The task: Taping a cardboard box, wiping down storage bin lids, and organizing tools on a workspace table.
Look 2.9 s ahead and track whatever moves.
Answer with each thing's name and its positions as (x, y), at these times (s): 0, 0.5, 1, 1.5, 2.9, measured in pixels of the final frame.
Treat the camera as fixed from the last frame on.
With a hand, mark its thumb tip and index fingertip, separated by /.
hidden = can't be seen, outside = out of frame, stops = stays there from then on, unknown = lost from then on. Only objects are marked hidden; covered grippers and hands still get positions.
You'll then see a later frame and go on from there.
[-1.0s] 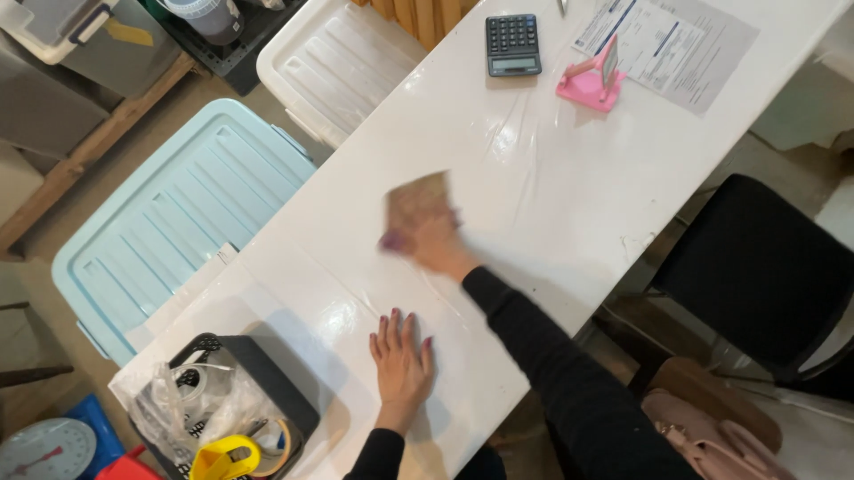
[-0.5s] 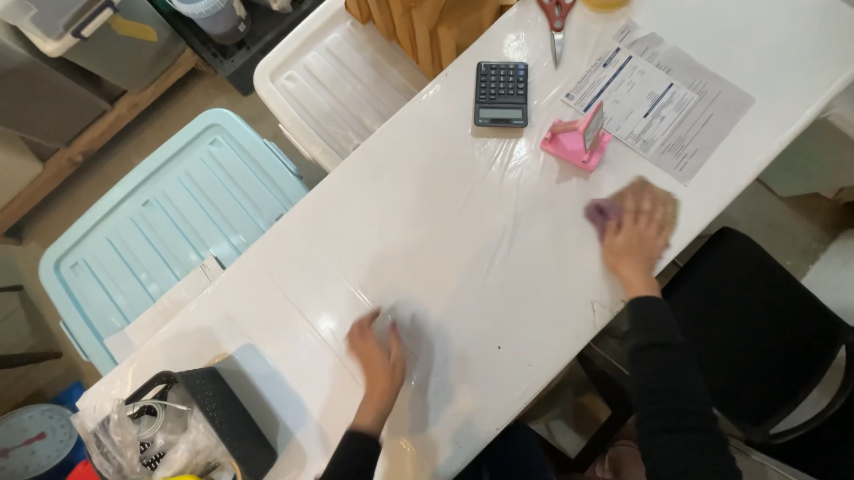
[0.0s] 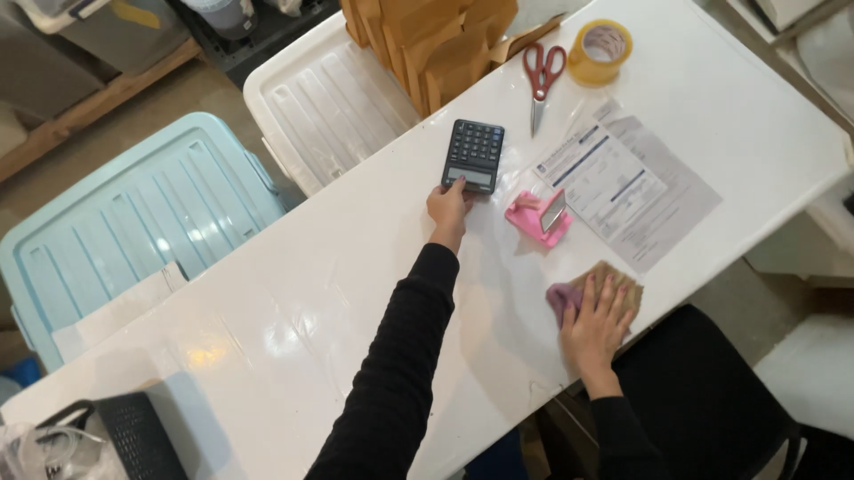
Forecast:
brown and purple cleaning cloth: (596, 296) (434, 264) (383, 254) (408, 228) (542, 298)
black calculator: (472, 156) (370, 292) (398, 288) (392, 255) (396, 319)
left hand: (465, 176)/(454, 182) (343, 260)/(346, 261) (370, 259)/(377, 252) (360, 235)/(369, 231) (547, 227)/(519, 192)
right hand: (570, 306)/(591, 276) (429, 297)/(410, 279) (380, 263)/(373, 275) (404, 250)/(391, 234) (522, 327)/(517, 298)

